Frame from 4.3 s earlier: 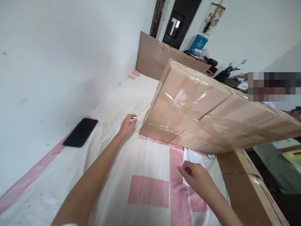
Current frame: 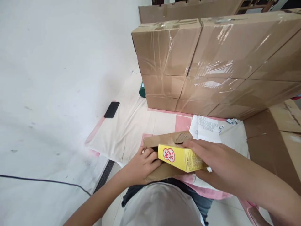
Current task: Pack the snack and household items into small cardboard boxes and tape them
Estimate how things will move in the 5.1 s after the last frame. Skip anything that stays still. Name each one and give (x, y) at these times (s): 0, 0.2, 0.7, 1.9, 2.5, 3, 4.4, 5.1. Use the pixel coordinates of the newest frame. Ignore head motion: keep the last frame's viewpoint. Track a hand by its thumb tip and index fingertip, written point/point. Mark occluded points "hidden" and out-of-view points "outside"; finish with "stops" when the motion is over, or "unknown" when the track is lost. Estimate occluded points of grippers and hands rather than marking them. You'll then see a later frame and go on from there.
yellow snack box: (181, 158) (184, 158) (164, 147) hidden hidden hidden hidden hidden
small cardboard box with torn patch: (169, 155) (171, 147) (174, 150) (179, 147) (181, 151) stops
strip of clear tape: hidden hidden hidden hidden hidden hidden (236, 187) (209, 179)
left hand: (159, 176)/(160, 162) (149, 160)/(149, 153) (147, 154)/(145, 156) (157, 146)/(161, 133) (166, 164)/(179, 157) (234, 185)/(231, 156) (228, 185)/(225, 157) (225, 207)/(213, 187)
right hand: (194, 166)/(184, 154) (197, 165)/(186, 153) (167, 151)/(170, 152) (195, 157)/(202, 142) (241, 171)/(238, 170) (236, 170)/(246, 179) (236, 184)/(237, 191) (212, 201)/(209, 204)

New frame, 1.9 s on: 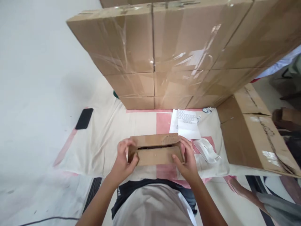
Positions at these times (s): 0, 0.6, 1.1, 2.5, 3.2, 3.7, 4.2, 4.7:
strip of clear tape: hidden hidden hidden (214, 171) (188, 174) (156, 179) (138, 154) (138, 154)
left hand: (134, 153)/(134, 140) (146, 170)/(155, 161) (212, 170)/(207, 145) (208, 171)/(204, 145) (199, 205)/(190, 185) (142, 180)/(144, 178) (139, 157)/(138, 157) (140, 150)/(141, 134)
right hand: (174, 155)/(179, 139) (217, 156)/(214, 156) (213, 156)/(220, 163) (214, 168)/(215, 174) (190, 199)/(188, 202) (166, 173)/(172, 173) (160, 155)/(157, 142) (161, 156)/(157, 142)

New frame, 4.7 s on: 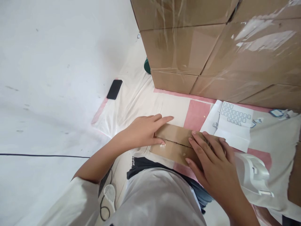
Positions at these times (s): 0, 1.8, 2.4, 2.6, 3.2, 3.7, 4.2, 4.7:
small cardboard box with torn patch: (180, 144) (177, 144) (194, 155) (194, 155) (194, 155) (194, 155) (188, 149) (178, 150)
white sheet of labels: (235, 124) hidden (245, 124) (240, 126) (223, 124) (240, 133) (246, 139) (246, 139)
small label sticker: hidden hidden hidden hidden hidden (233, 144) (237, 157) (206, 161)
left hand: (166, 141)/(170, 123) (161, 136)/(163, 125) (267, 158)/(268, 126) (269, 154)/(258, 126) (227, 126)/(224, 127) (222, 141)/(220, 143) (201, 153)/(201, 127) (186, 152)/(188, 133)

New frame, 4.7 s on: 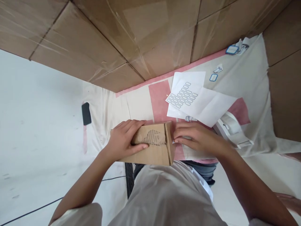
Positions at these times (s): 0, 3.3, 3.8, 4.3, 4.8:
green bottle: hidden (87, 68) (79, 75) (81, 79) (53, 141)
small cardboard box with notched flaps: hidden hidden outside (126, 117) (78, 116)
left hand: (148, 144)/(146, 124) (99, 72)/(90, 70) (83, 79)/(78, 79) (71, 87)/(76, 83) outside
right hand: (176, 138)/(174, 144) (73, 58)/(56, 32) outside (138, 140)/(120, 137) (95, 146)/(36, 155)

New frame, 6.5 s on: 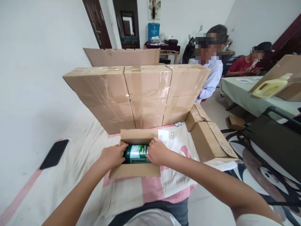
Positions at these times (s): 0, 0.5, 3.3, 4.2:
small cardboard box with notched flaps: (137, 154) (144, 171) (142, 182) (141, 175)
left hand: (122, 158)/(127, 147) (125, 178)/(130, 164) (127, 166)/(127, 171) unknown
right hand: (146, 156)/(151, 153) (156, 175)/(158, 161) (160, 197)/(155, 188) (193, 164)/(191, 166)

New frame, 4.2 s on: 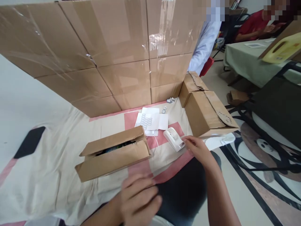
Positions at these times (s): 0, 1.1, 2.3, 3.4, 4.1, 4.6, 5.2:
strip of clear tape: hidden hidden (184, 149) (129, 196) (104, 200) (88, 191) (91, 187)
right hand: (184, 139)/(183, 141) (175, 131)/(182, 138) (187, 153)/(195, 159) (136, 199)/outside (108, 212)/outside (94, 191)/(88, 199) (98, 184)/(100, 190)

